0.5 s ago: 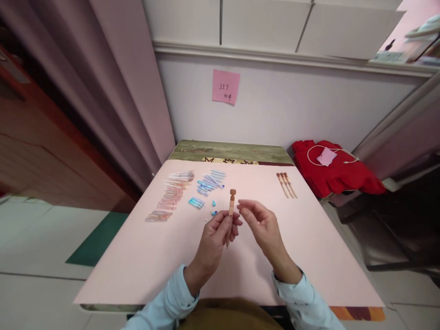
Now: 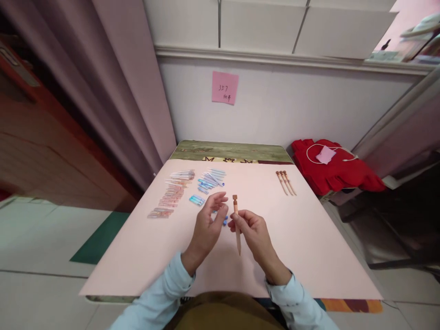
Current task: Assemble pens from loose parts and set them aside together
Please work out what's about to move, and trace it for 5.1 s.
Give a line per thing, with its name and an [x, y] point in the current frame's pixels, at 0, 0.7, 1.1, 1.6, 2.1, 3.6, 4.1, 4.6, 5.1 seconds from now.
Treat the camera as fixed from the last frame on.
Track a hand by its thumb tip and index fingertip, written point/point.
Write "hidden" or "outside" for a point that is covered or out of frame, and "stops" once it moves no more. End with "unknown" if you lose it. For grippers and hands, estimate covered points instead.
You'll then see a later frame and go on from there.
peach pen with brown bear topper: [237, 223] [228, 215] [229, 214] [228, 217] [227, 217] [285, 179] [286, 180] [288, 183] [288, 183]
left hand: [228, 208]/[225, 196] [227, 198]/[224, 190] [230, 200]/[226, 189] [224, 194]/[223, 195] [224, 195]/[222, 191] [201, 189]/[202, 186] [183, 186]/[187, 184] [180, 178]/[186, 179] [185, 183]/[190, 182]
right hand: [234, 214]/[231, 220] [232, 230]/[231, 237] [233, 229]/[231, 236] [231, 233]/[229, 240] [229, 232]/[230, 238] [284, 183]/[286, 184] [276, 183]/[279, 186] [240, 200]/[241, 205] [227, 188]/[227, 191]

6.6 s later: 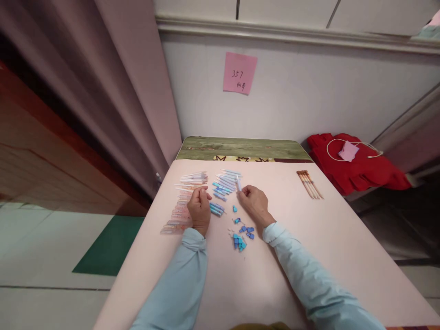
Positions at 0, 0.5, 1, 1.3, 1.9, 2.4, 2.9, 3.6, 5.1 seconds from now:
lavender pen barrel with pointed tip: [238, 186] [256, 192] [255, 196] [257, 195] [254, 194] [254, 194] [254, 195] [252, 195] hidden
left hand: [204, 190]/[208, 189] [203, 190]/[201, 186] [205, 202]/[205, 202] [207, 187]/[207, 186] [222, 190]/[229, 188] [205, 185]/[208, 183] [216, 190]/[219, 188] [230, 196]/[221, 185] [240, 202]/[238, 192]
right hand: [241, 193]/[243, 197] [256, 200]/[255, 201] [256, 205]/[256, 204] [257, 204]/[255, 205] [255, 204]/[253, 205] [256, 205]/[253, 205] [255, 205]/[253, 205] [256, 205]/[255, 204] [257, 206]/[253, 207]

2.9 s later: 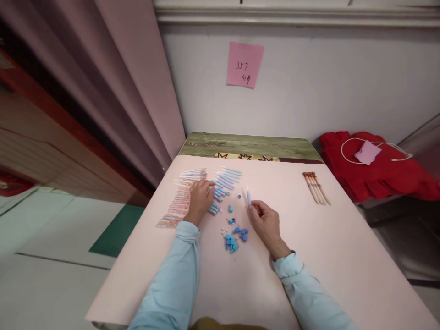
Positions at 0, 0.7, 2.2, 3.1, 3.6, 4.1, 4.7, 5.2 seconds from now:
lavender pen barrel with pointed tip: [249, 197] [247, 197] hidden [244, 217] stops
periwinkle blue pen tube: hidden hidden [249, 204] [238, 218] [236, 218] [241, 219] [239, 215] [251, 203]
left hand: [213, 189]/[216, 186] [227, 196]/[219, 184] [233, 204]/[231, 193] [234, 213]/[236, 210] [234, 213]/[231, 210] [240, 219]/[238, 221] [244, 220]/[239, 223] [217, 212]/[204, 198]
right hand: [251, 207]/[250, 207] [253, 207]/[252, 205] [251, 209]/[247, 209] [242, 218]/[236, 228] [239, 224]/[237, 226] [246, 216]/[241, 228] [243, 220]/[245, 228] [253, 210]/[252, 214]

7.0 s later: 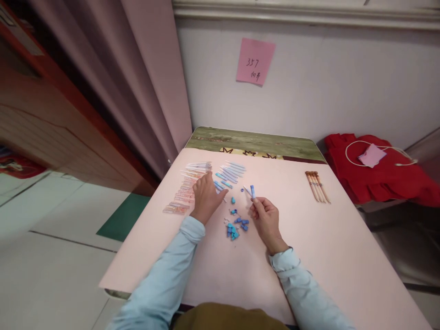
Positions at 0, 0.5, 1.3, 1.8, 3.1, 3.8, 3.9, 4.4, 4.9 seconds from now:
left hand: [225, 190]/[214, 173] [233, 186]/[219, 166] [212, 183]/[214, 181] [211, 180]/[216, 179] [227, 187]/[221, 178] [225, 199]/[216, 188] [225, 199]/[216, 187] [222, 198]/[212, 183] [226, 199]/[216, 191]

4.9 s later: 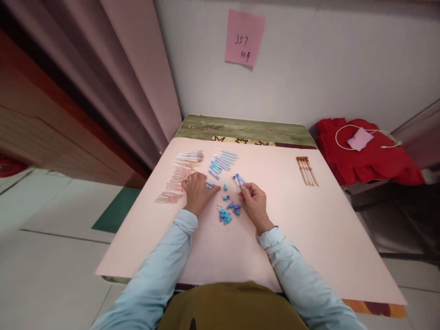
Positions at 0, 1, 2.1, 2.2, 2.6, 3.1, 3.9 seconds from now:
periwinkle blue pen tube: [239, 181] [233, 183] [213, 179] [213, 181] [211, 179] [210, 177] [226, 190]
left hand: [219, 187]/[208, 180] [234, 186]/[232, 187] [214, 179]/[217, 179] [214, 180]/[218, 180] [211, 178]/[214, 178] [209, 175]/[215, 177] [228, 191]/[228, 190]
right hand: [243, 186]/[241, 189] [236, 192]/[235, 192] [252, 182]/[248, 184] [252, 182]/[247, 185] [251, 182]/[247, 185] [234, 220]/[234, 205] [240, 191]/[240, 196]

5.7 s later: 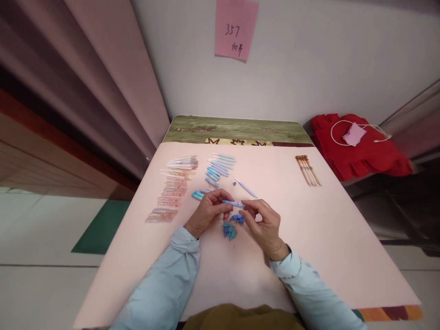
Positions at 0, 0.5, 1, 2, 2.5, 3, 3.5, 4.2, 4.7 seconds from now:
periwinkle blue pen tube: [233, 204] [210, 188] [201, 188] [187, 186] [181, 184] [206, 183] [214, 190] [217, 193] [191, 182]
left hand: [232, 204]/[230, 201] [206, 186]/[209, 186] [200, 185]/[206, 183] [185, 181]/[187, 183] [179, 180]/[181, 181] [203, 184]/[205, 180] [212, 188]/[214, 185] [216, 193]/[217, 189] [189, 184]/[190, 177]
right hand: [243, 210]/[242, 203] [242, 223]/[243, 210] [239, 208]/[238, 202] [221, 195]/[221, 195] [229, 197]/[229, 198] [228, 195]/[229, 198] [221, 202]/[222, 203] [219, 201]/[223, 202] [232, 193]/[235, 198]

